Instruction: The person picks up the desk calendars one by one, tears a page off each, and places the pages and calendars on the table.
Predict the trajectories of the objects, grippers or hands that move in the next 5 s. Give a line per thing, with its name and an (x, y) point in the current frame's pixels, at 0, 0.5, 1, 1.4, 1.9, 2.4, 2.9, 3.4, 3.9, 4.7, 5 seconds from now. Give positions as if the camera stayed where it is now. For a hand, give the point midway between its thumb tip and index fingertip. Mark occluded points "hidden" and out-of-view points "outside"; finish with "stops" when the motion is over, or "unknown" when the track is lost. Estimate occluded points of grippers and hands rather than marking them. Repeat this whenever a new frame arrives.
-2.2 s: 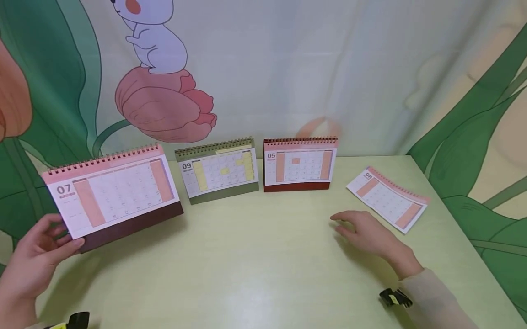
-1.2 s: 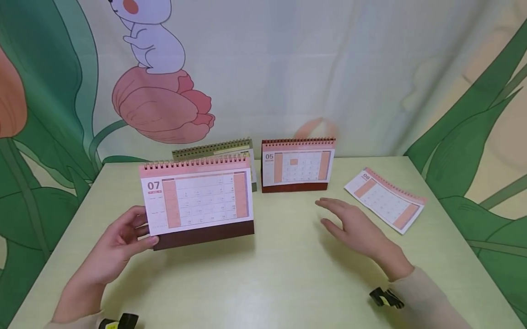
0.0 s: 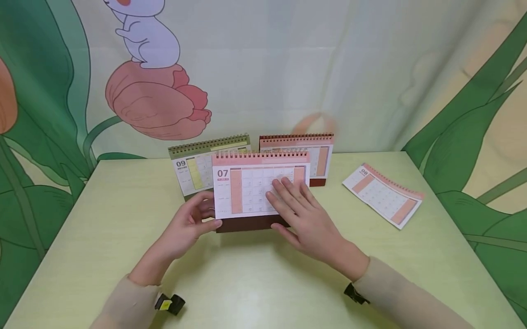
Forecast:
pink desk calendar with dark brown base: (261, 192) (268, 190) (269, 189) (271, 188) (271, 189) (272, 188) (273, 188) (273, 188) (273, 189) (272, 184) (270, 183)
pink July (07) calendar page: (261, 186) (268, 184) (269, 183) (271, 183) (271, 183) (272, 183) (273, 182) (273, 182) (273, 179) (272, 179) (270, 177)
left hand: (222, 205) (227, 204) (228, 203) (230, 204) (230, 204) (231, 204) (232, 203) (233, 203) (233, 206) (232, 201) (231, 200)
right hand: (265, 204) (265, 200) (266, 199) (267, 196) (269, 195) (269, 195) (271, 195) (273, 195) (277, 194) stops

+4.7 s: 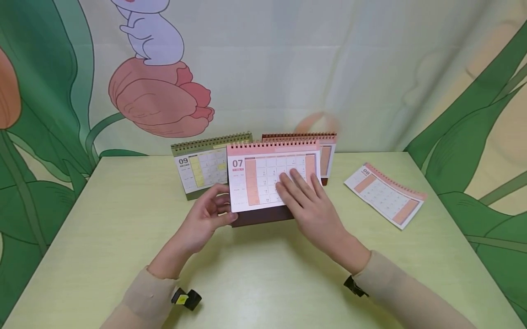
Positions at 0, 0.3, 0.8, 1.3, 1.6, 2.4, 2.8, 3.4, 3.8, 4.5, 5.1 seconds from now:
pink desk calendar with dark brown base: (274, 183) (272, 182) (271, 182) (270, 180) (268, 179) (265, 177) (262, 180) (260, 184) (258, 181) (270, 185) (278, 191)
pink July (07) calendar page: (274, 177) (272, 175) (278, 168) (283, 159) (282, 157) (275, 169) (281, 160) (291, 158) (292, 161) (282, 175) (282, 184)
left hand: (235, 199) (234, 198) (234, 198) (231, 194) (226, 194) (219, 190) (219, 191) (217, 192) (218, 191) (230, 200) (238, 207)
right hand: (279, 189) (279, 190) (283, 184) (295, 180) (296, 177) (279, 189) (293, 185) (302, 176) (300, 180) (274, 192) (261, 201)

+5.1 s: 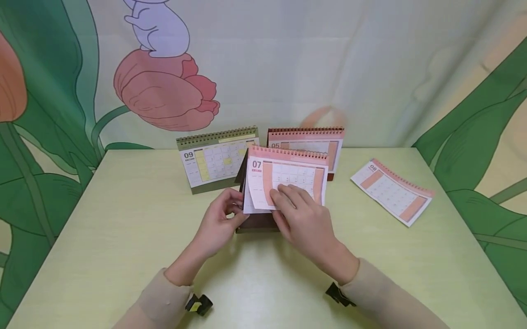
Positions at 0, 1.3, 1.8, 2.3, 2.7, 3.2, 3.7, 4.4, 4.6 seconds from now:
pink desk calendar with dark brown base: (283, 187) (285, 197) (287, 197) (286, 200) (282, 200) (283, 198) (280, 200) (277, 197) (275, 196)
pink July (07) calendar page: (287, 180) (287, 187) (290, 188) (294, 186) (303, 180) (284, 191) (290, 185) (280, 185) (278, 185)
left hand: (243, 203) (245, 208) (248, 211) (247, 213) (241, 213) (243, 213) (240, 213) (237, 210) (236, 209)
right hand: (266, 197) (266, 200) (262, 196) (289, 189) (312, 181) (270, 206) (293, 201) (301, 197) (302, 194)

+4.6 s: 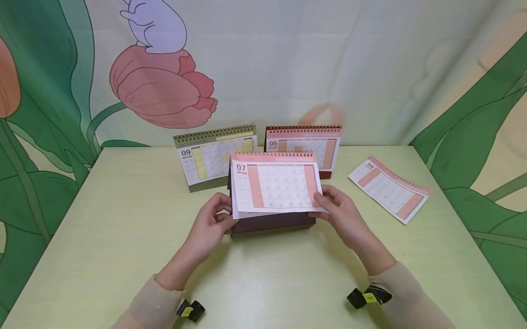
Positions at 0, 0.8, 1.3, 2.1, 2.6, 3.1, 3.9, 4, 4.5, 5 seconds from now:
pink desk calendar with dark brown base: (273, 194) (274, 193) (274, 195) (279, 194) (280, 196) (268, 173) (272, 179) (270, 179) (256, 179) (252, 180)
pink July (07) calendar page: (276, 183) (277, 182) (272, 180) (277, 180) (276, 185) (279, 195) (284, 212) (287, 215) (318, 202) (393, 182)
left hand: (234, 207) (236, 207) (238, 208) (241, 204) (244, 206) (238, 198) (232, 206) (231, 205) (222, 202) (217, 202)
right hand: (300, 192) (298, 199) (291, 205) (283, 193) (278, 198) unknown

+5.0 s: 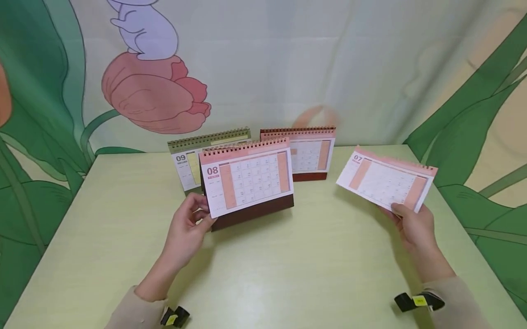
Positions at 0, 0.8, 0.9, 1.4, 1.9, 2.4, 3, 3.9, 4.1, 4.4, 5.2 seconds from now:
pink desk calendar with dark brown base: (248, 183) (256, 188) (259, 189) (278, 198) (292, 208) (297, 209) (298, 213) (298, 215) (302, 217) (302, 219) (297, 224)
pink July (07) calendar page: (386, 182) (392, 192) (398, 190) stops
left hand: (213, 206) (219, 210) (222, 211) (236, 214) (248, 220) (250, 221) (248, 222) stops
right hand: (373, 194) (395, 186) (384, 184) (311, 174) (280, 173) (286, 170) (288, 172) (280, 171) (280, 175) (282, 179) (282, 169)

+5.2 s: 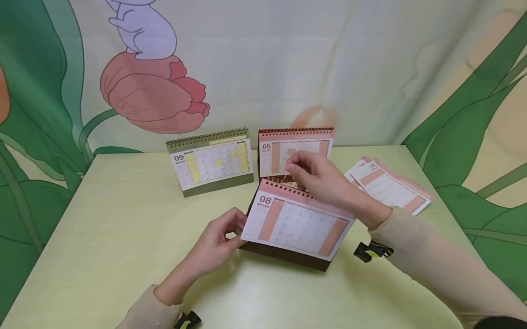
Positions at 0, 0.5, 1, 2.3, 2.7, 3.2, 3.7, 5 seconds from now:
pink desk calendar with dark brown base: (295, 224) (290, 221) (295, 222) (247, 211) (214, 207) (168, 198) (122, 188) (121, 187)
thin pink paper strip: (287, 175) (303, 158) (279, 176) (378, 184) stops
tiny pink paper scrap: hidden hidden hidden (345, 200) (345, 200) (345, 200) (345, 198) (392, 183)
left hand: (246, 225) (242, 224) (242, 225) (203, 223) (175, 223) (136, 223) (104, 221) (111, 216)
right hand: (280, 169) (290, 160) (274, 175) (360, 177) (372, 177) (339, 189) (332, 192) (373, 180)

